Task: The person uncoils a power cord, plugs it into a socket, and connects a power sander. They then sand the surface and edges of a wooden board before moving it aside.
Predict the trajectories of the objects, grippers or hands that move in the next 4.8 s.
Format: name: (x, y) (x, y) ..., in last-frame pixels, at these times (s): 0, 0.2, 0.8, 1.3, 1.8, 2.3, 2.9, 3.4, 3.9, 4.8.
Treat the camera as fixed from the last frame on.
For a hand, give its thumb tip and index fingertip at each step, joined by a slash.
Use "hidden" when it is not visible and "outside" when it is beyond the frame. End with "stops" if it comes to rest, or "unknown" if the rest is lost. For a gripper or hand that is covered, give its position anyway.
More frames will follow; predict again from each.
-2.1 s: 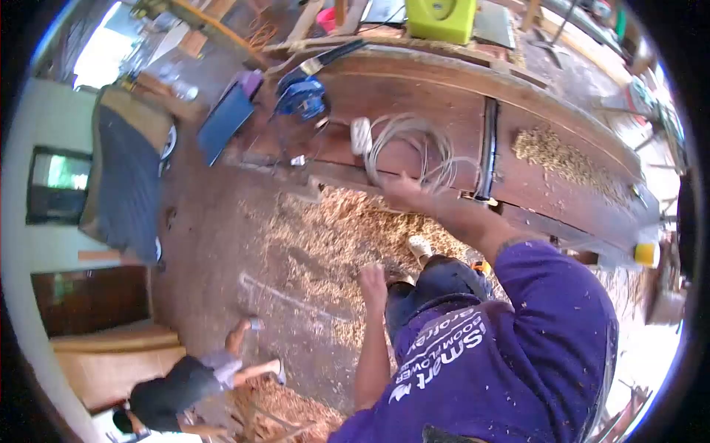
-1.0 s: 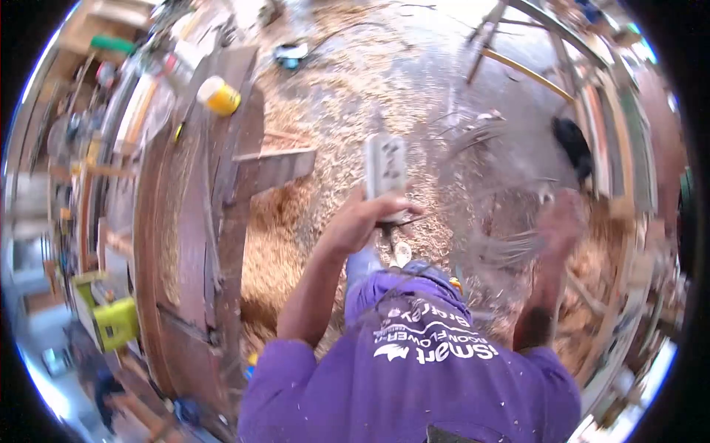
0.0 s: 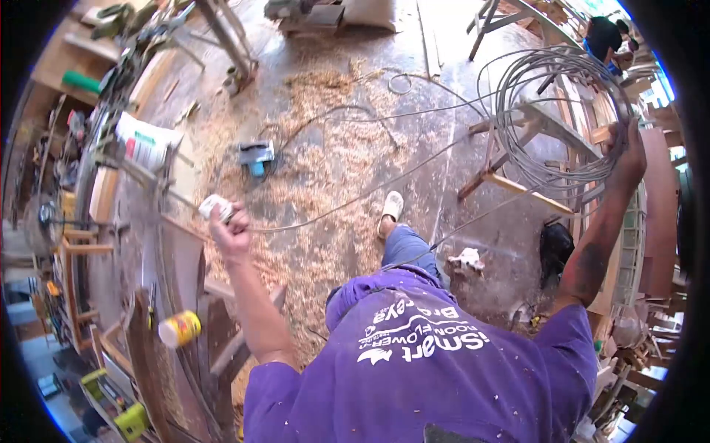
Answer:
grey extension cord with white socket block: (532, 133) (536, 68) (474, 6) outside outside (425, 6) outside (401, 10) outside outside
left hand: (218, 205)/(229, 199) (226, 142)/(231, 141) (362, 14)/(364, 15) outside (387, 33)/(384, 35) outside outside (361, 47)/(354, 51) outside outside
right hand: (631, 121)/(618, 114) (582, 53)/(572, 58) outside/(500, 2) outside (480, 8)/(477, 9) (443, 21)/(439, 25) outside outside outside outside

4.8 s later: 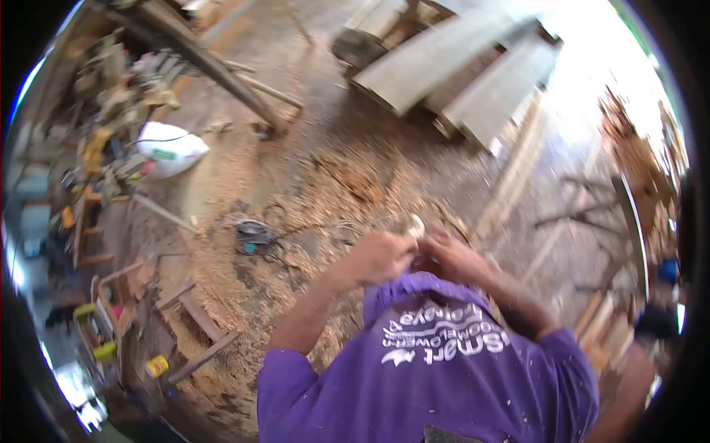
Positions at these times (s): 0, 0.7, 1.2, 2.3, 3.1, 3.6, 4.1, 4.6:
grey extension cord with white socket block: (405, 249) (371, 221) (320, 108) (314, 46) (289, 40) (215, 51) (216, 43) (207, 71)
left hand: (405, 257)/(404, 248) (282, 208)/(281, 205) (257, 135)/(252, 134) (187, 97)/(189, 101) (115, 9)/(115, 8) unknown
right hand: (437, 263)/(427, 240) (591, 203)/(593, 201) (342, 61)/(328, 61) outside outside unknown

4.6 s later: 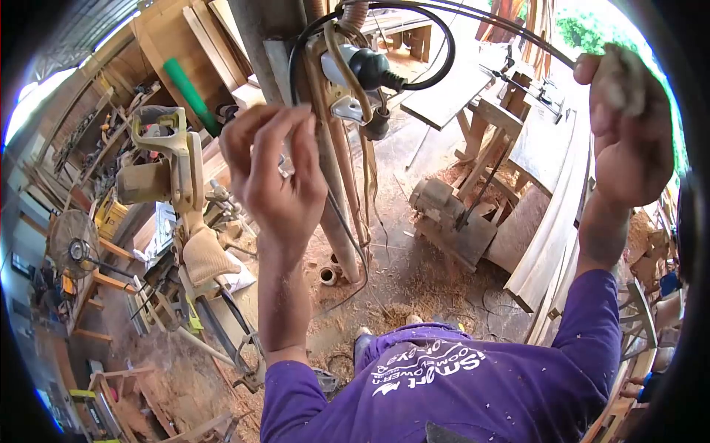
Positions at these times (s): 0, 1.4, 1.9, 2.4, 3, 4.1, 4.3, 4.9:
grey extension cord with white socket block: (357, 249) (385, 15) (404, 1) (465, 286) (464, 310) stops
left hand: (315, 124)/(308, 106) (385, 119)/(300, 74) (400, 121)/(310, 74) (504, 323)/(509, 307) (594, 323)/(598, 309) (622, 208)/(620, 206) (596, 220)/(591, 219) (599, 182)/(595, 182)
right hand: (581, 126)/(556, 95) (388, 78)/(377, 64) (395, 86)/(375, 68) (581, 284)/(583, 283) (579, 414)/(577, 415) (636, 282)/(637, 284) (645, 262)/(645, 264) (648, 204)/(648, 205)

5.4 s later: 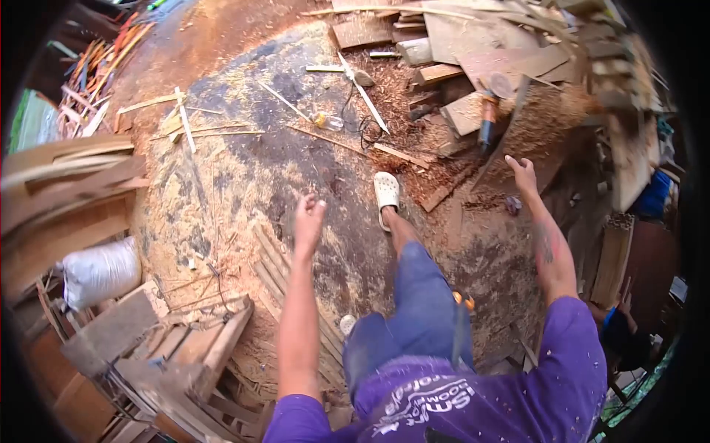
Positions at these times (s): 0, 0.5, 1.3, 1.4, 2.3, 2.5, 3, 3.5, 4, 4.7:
orange and black disc sander: (488, 114) (484, 103) (365, 215) (324, 297) outside outside outside stops
left hand: (324, 205)/(314, 195) (375, 138)/(358, 122) (347, 398)/(348, 397) (363, 401)/(362, 400) outside outside outside outside outside outside
right hand: (510, 156)/(524, 158) (476, 111)/(484, 115) (390, 229)/(383, 214) (352, 300)/(337, 276) outside outside outside outside outside outside

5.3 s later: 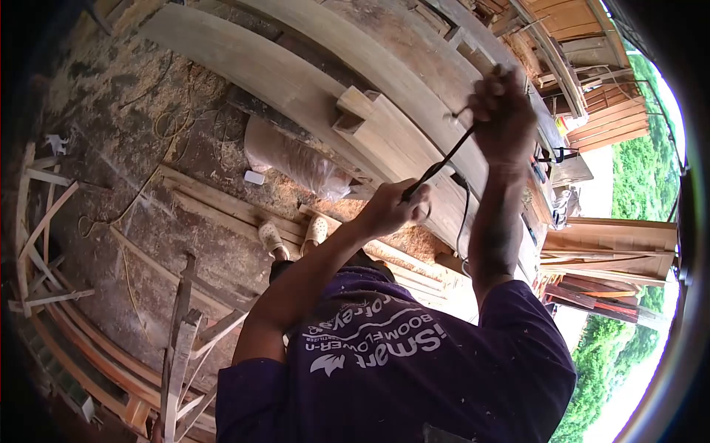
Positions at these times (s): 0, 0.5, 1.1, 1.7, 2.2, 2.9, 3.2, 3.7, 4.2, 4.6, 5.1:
grey extension cord with white socket block: (254, 177) (254, 177) (254, 177) (254, 177) (254, 177) (254, 177) (254, 177) (249, 178) (237, 193) (245, 218) hidden
orange and black disc sander: (502, 247) (502, 247) (502, 247) (507, 237) (480, 190) stops
left hand: (430, 197)/(420, 206) (398, 210)/(406, 216) (409, 281)/(424, 278) (378, 235)/(381, 242) (235, 234)/(236, 231) (282, 225)/(281, 233) (260, 202)/(251, 203) (259, 176)/(247, 184) (227, 193)/(244, 191) (236, 210)/(250, 218) (315, 213)/(312, 204)
right hand: (513, 73)/(495, 67) (617, 167)/(617, 158) (603, 292)/(608, 286) (525, 215)/(519, 219) (500, 144)/(497, 154) (320, 230)/(327, 225) (318, 242)/(323, 237) (315, 216)/(320, 210) (245, 191)/(244, 188) (257, 223)/(250, 212) (346, 233)/(345, 221)

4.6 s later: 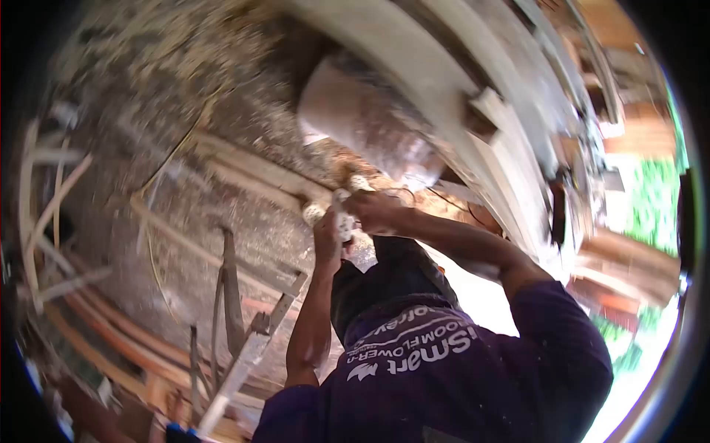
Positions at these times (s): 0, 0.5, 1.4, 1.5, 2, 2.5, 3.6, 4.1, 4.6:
orange and black disc sander: (558, 210) (558, 210) (566, 195) (553, 184) (589, 262) (559, 325) (552, 292) (552, 316) (549, 303)
left hand: (333, 207)/(349, 216) (408, 208)/(399, 196) (560, 216)/(547, 217) (575, 212)/(563, 206) (591, 268)/(573, 276) (543, 319)/(551, 314) (496, 114)/(490, 94) (485, 103)/(479, 87) (498, 114)/(491, 98)
right hand: (355, 221)/(344, 207) (456, 240)/(454, 227) (567, 213)/(571, 209) (553, 204)/(552, 196) (599, 272)/(596, 256) (572, 330)/(570, 319) (554, 292)/(549, 295) (555, 311)/(550, 315) (552, 300)/(547, 303)

